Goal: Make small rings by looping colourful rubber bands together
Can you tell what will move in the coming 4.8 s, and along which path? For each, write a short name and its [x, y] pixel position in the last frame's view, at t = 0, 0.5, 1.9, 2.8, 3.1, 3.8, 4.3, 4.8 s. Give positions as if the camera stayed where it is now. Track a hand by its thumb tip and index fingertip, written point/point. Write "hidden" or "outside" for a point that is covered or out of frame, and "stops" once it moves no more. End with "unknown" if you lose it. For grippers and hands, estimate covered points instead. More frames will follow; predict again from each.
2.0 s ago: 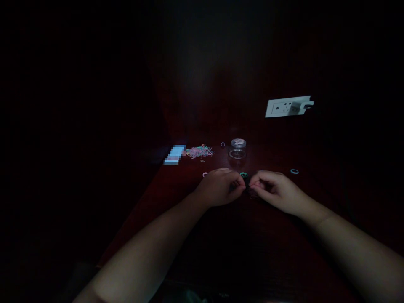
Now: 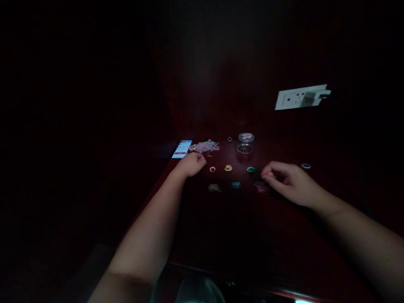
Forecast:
small yellowish rubber band: [210, 156] [210, 157] [258, 175] [257, 177] stops
left hand: [205, 162]/[205, 165] [206, 161]/[210, 157] [250, 177]/[253, 174] [251, 178]/[250, 179] stops

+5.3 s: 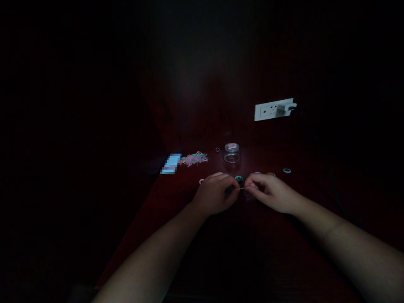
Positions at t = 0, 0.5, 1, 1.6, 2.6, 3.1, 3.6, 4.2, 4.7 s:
small yellowish rubber band: [242, 189] [243, 191] [242, 189] [240, 190] [242, 193] [209, 188] [203, 198] hidden hidden
left hand: [239, 190]/[238, 190] [240, 192]/[240, 192] [237, 191]/[236, 191] [233, 190]/[234, 190] [237, 195]/[238, 195] [203, 191]/[206, 191] [200, 201]/[202, 198] [190, 172]/[194, 176] [197, 173]/[191, 167]

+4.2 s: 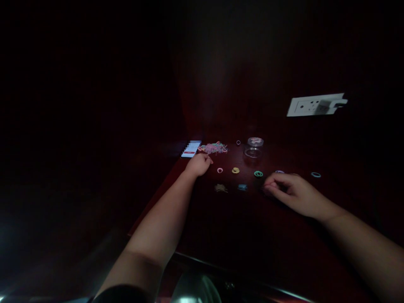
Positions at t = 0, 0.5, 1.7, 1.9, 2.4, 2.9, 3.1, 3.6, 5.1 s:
left hand: [210, 160]/[212, 164] [216, 162]/[210, 156] [211, 160]/[212, 158] [209, 159]/[210, 158] [211, 159]/[211, 160] [213, 157]/[210, 161] [212, 158]/[211, 161] stops

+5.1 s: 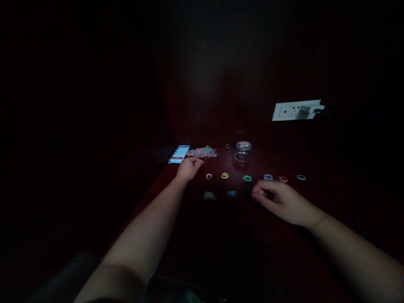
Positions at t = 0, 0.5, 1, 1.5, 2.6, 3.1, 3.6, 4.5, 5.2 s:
small bluish rubber band: hidden hidden hidden hidden hidden hidden hidden [204, 159] [239, 177]
left hand: [202, 162]/[202, 164] [202, 161]/[202, 163] [201, 158]/[200, 160] [201, 160]/[199, 159] [202, 161]/[198, 160] [201, 161]/[198, 161] [200, 161]/[199, 159] [204, 160]/[201, 159] [236, 179]/[236, 176]
right hand: [252, 196]/[257, 201] [253, 196]/[257, 201] [254, 196]/[257, 202] [253, 195]/[257, 202] [253, 196]/[257, 202] [253, 196]/[257, 202] [253, 196]/[257, 203] [253, 196]/[257, 202] [253, 192]/[253, 192]

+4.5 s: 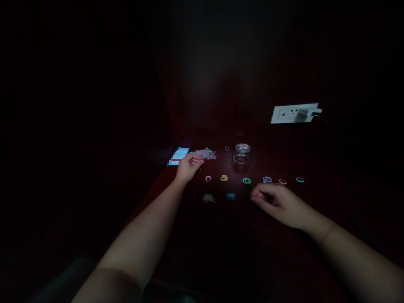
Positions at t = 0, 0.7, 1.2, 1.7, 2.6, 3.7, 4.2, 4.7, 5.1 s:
small bluish rubber band: [203, 161] [238, 179] [250, 190] [250, 189] [250, 191] stops
left hand: [203, 161]/[200, 161] [235, 181]/[235, 178] [247, 195]/[240, 193] [246, 195]/[248, 188] [246, 193]/[245, 194] stops
right hand: [252, 198]/[256, 204] [252, 195]/[252, 194] [252, 193]/[250, 193] [255, 189]/[255, 194] [254, 193]/[255, 194] [254, 193]/[256, 198] [253, 194]/[256, 198] [252, 195]/[257, 200] [251, 197]/[251, 196]

